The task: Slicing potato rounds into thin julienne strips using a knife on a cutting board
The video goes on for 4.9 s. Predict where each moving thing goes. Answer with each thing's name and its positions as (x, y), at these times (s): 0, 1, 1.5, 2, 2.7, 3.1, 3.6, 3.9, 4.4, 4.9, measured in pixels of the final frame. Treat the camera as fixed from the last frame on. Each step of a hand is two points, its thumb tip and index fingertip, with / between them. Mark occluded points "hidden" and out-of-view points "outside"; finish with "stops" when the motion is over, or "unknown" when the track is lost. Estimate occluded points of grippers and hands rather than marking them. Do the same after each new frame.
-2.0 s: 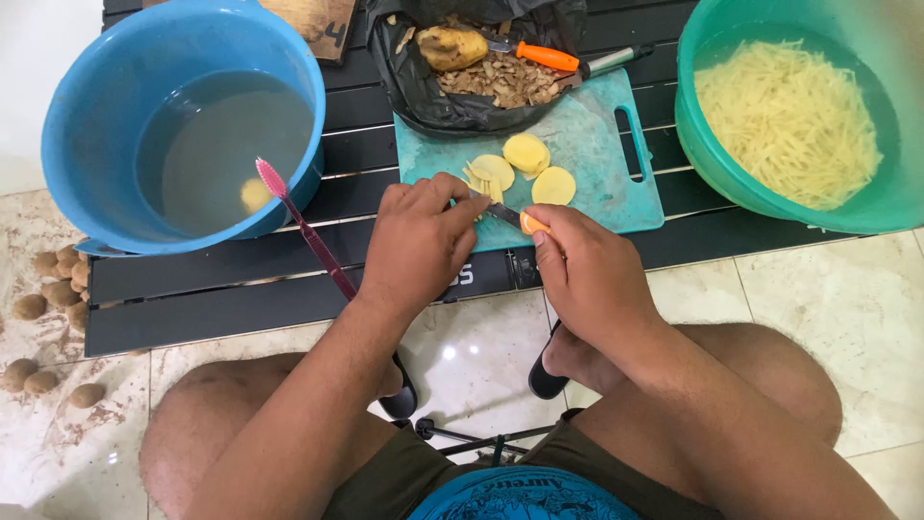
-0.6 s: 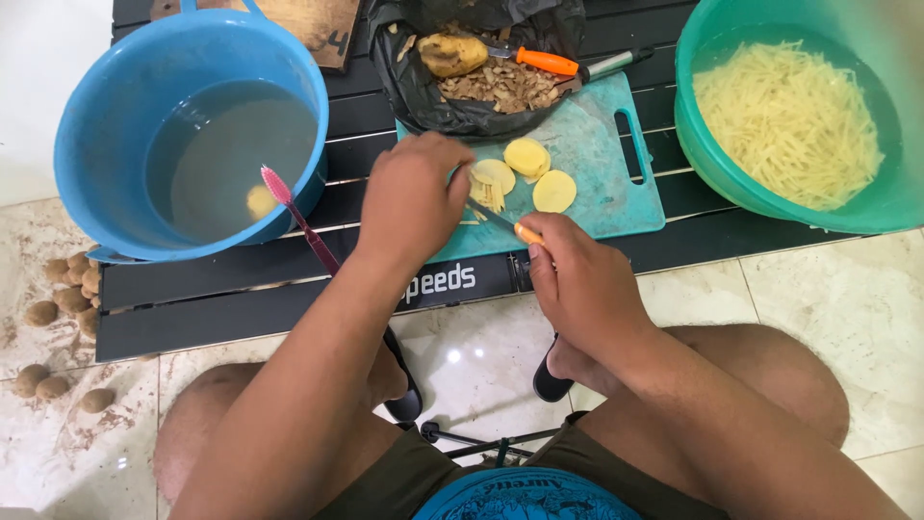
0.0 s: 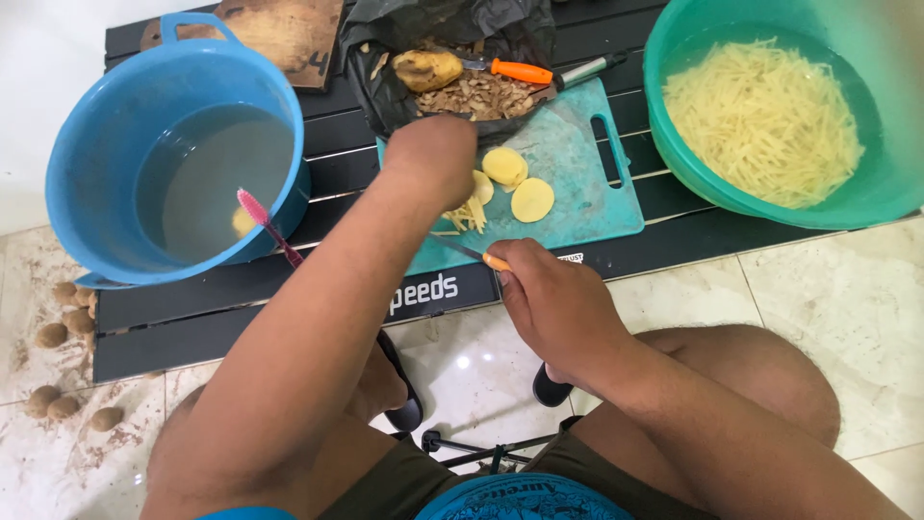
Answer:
small knife with orange handle: (478, 256) (475, 219) (471, 233) (459, 253) (441, 236) (433, 237) (430, 240) (431, 236) (433, 240) (430, 220)
round potato slice: (481, 186) (421, 182) (418, 180) (394, 203) (401, 221) stops
left hand: (453, 165)/(453, 163) (408, 199)/(411, 204) (400, 187)/(407, 196) (397, 220)/(380, 184) (410, 243)/(389, 209) stops
right hand: (508, 272)/(493, 256) (512, 263)/(488, 228) (509, 271)/(481, 247) (496, 286)/(467, 250) (487, 304)/(454, 250) (479, 302)/(446, 245) (473, 309)/(443, 249) (471, 300)/(439, 239) (473, 306)/(447, 248) (461, 283)/(440, 222)

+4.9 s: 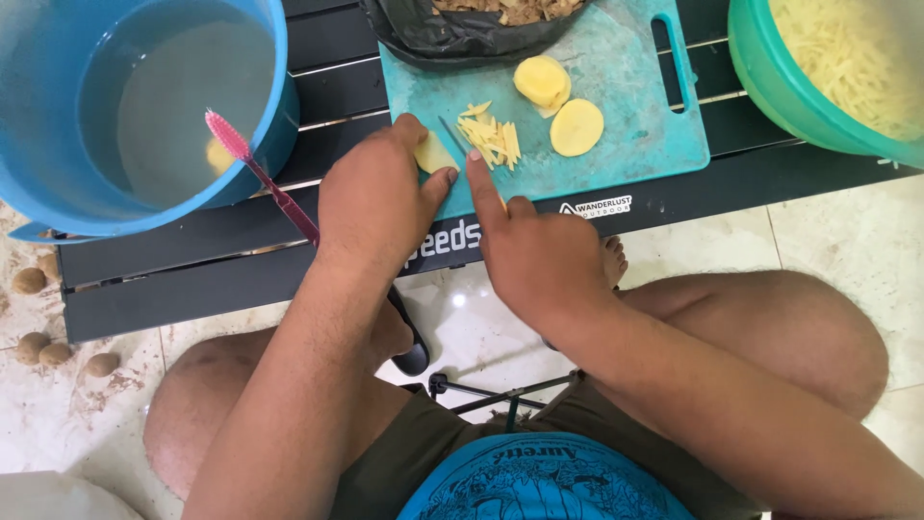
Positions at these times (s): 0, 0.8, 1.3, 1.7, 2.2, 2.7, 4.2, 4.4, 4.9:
small knife with orange handle: (465, 153) (464, 174) (462, 175) (456, 171) (464, 176) (454, 173) (445, 168) (448, 147) (470, 166)
right hand: (498, 228)/(477, 156) (505, 248)/(474, 183) (505, 251)/(475, 188) (490, 240)/(458, 173) (507, 252)/(479, 186) (490, 256)/(464, 186) (484, 248)/(450, 173) (483, 221)/(462, 151) (513, 244)/(484, 175)

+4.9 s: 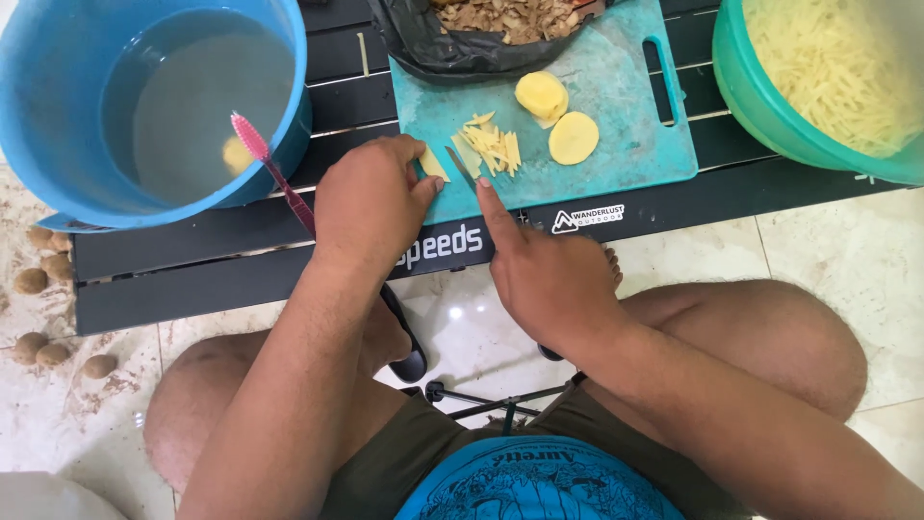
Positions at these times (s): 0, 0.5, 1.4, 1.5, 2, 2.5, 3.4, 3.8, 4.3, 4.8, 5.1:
small knife with orange handle: (469, 178) (482, 173) (518, 159) (516, 160) (458, 186) (448, 177) (431, 154) (451, 172) (458, 178) (453, 187) (443, 175)
left hand: (428, 188)/(421, 157) (374, 90)/(359, 66) (433, 145)/(424, 149) (417, 165)/(412, 146) (429, 188)/(414, 150) (431, 186)/(418, 166) (427, 188)/(417, 161) (435, 183)/(420, 161) (435, 189)/(420, 169) stops
right hand: (508, 250)/(481, 186) (518, 250)/(506, 180) (547, 229)/(545, 159) (545, 235)/(537, 162) (497, 258)/(484, 190) (481, 256)/(468, 187) (468, 224)/(444, 161) (488, 250)/(466, 189) (500, 248)/(474, 186) (492, 260)/(464, 198) (483, 249)/(455, 193)

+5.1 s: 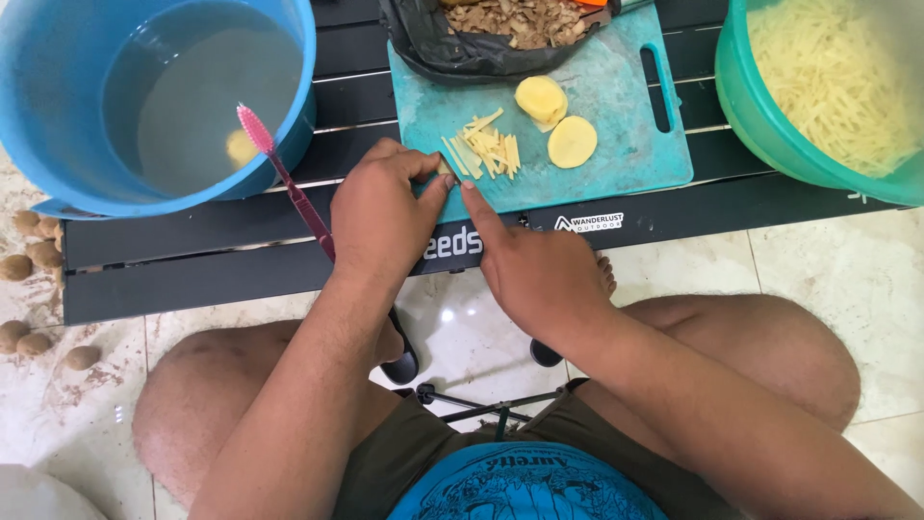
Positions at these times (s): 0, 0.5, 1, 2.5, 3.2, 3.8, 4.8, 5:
small knife with orange handle: (456, 176) (462, 171) (469, 190) (461, 184) (461, 181) (455, 162) (483, 179) (528, 161)
left hand: (444, 185)/(439, 166) (441, 186)/(435, 166) (442, 186)/(438, 167) (438, 185)/(436, 172) (438, 183)/(435, 168) (437, 185)/(432, 169) (442, 182)/(438, 169) (462, 171)/(465, 164)
right hand: (494, 251)/(468, 194) (506, 250)/(478, 189) (510, 259)/(483, 198) (496, 252)/(469, 194) (502, 250)/(472, 188) (490, 232)/(466, 171) (507, 223)/(484, 169) (546, 204)/(527, 151)

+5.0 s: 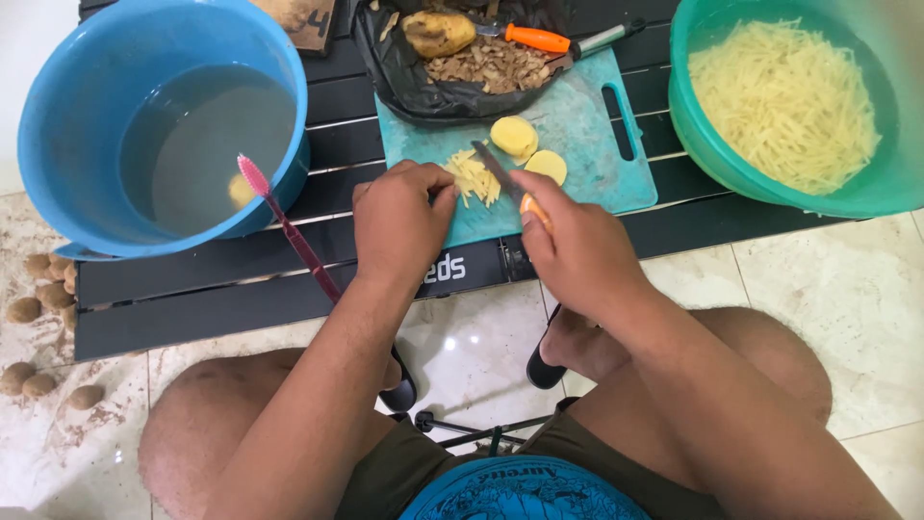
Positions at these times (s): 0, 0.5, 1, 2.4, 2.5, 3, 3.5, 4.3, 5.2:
small knife with orange handle: (510, 185) (581, 152) (602, 145) (594, 149) (595, 149) (598, 145) (508, 204) (500, 209) (480, 210)
round potato slice: (513, 134) (513, 134) (536, 134) (534, 154) (534, 152) (535, 154) (468, 185) (450, 191) (452, 201)
left hand: (450, 196)/(453, 189) (465, 189)/(467, 189) (519, 124)/(521, 113) (530, 180)/(519, 143) (531, 177)/(519, 143) (536, 169)/(529, 153) (458, 213)/(431, 176) (454, 220)/(437, 181) (462, 223)/(444, 188)
right hand: (527, 224)/(508, 176) (596, 188)/(577, 135) (619, 178)/(602, 127) (612, 177)/(594, 132) (612, 176)/(597, 128) (615, 176)/(601, 124) (540, 248)/(511, 194) (531, 256)/(512, 206) (518, 274)/(494, 217)

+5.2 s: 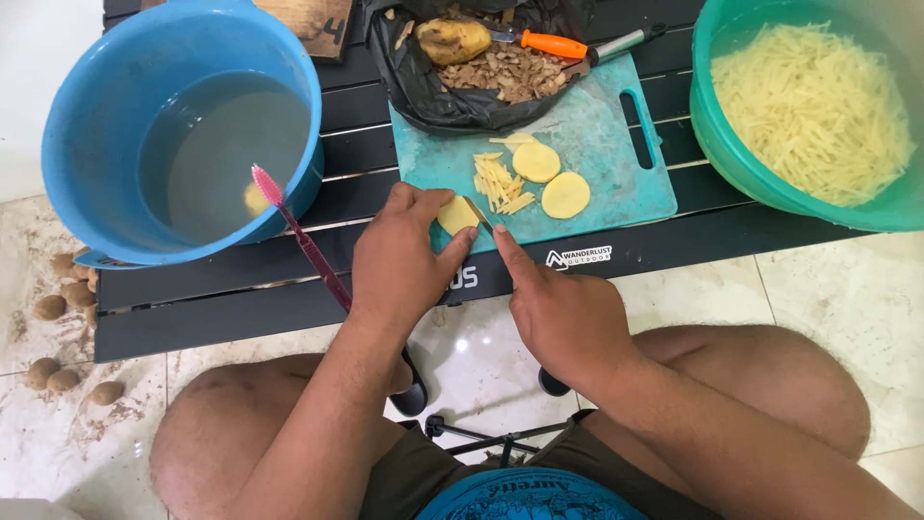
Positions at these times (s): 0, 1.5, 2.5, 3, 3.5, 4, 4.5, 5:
small knife with orange handle: (487, 224) (481, 224) (479, 221) (474, 220) (471, 208) (483, 215) (473, 219) (476, 211)
right hand: (525, 289)/(501, 230) (516, 288)/(492, 230) (509, 286)/(487, 229) (508, 289)/(484, 230) (500, 280)/(480, 218) (518, 287)/(497, 221) (501, 292)/(481, 229) (505, 281)/(486, 218)

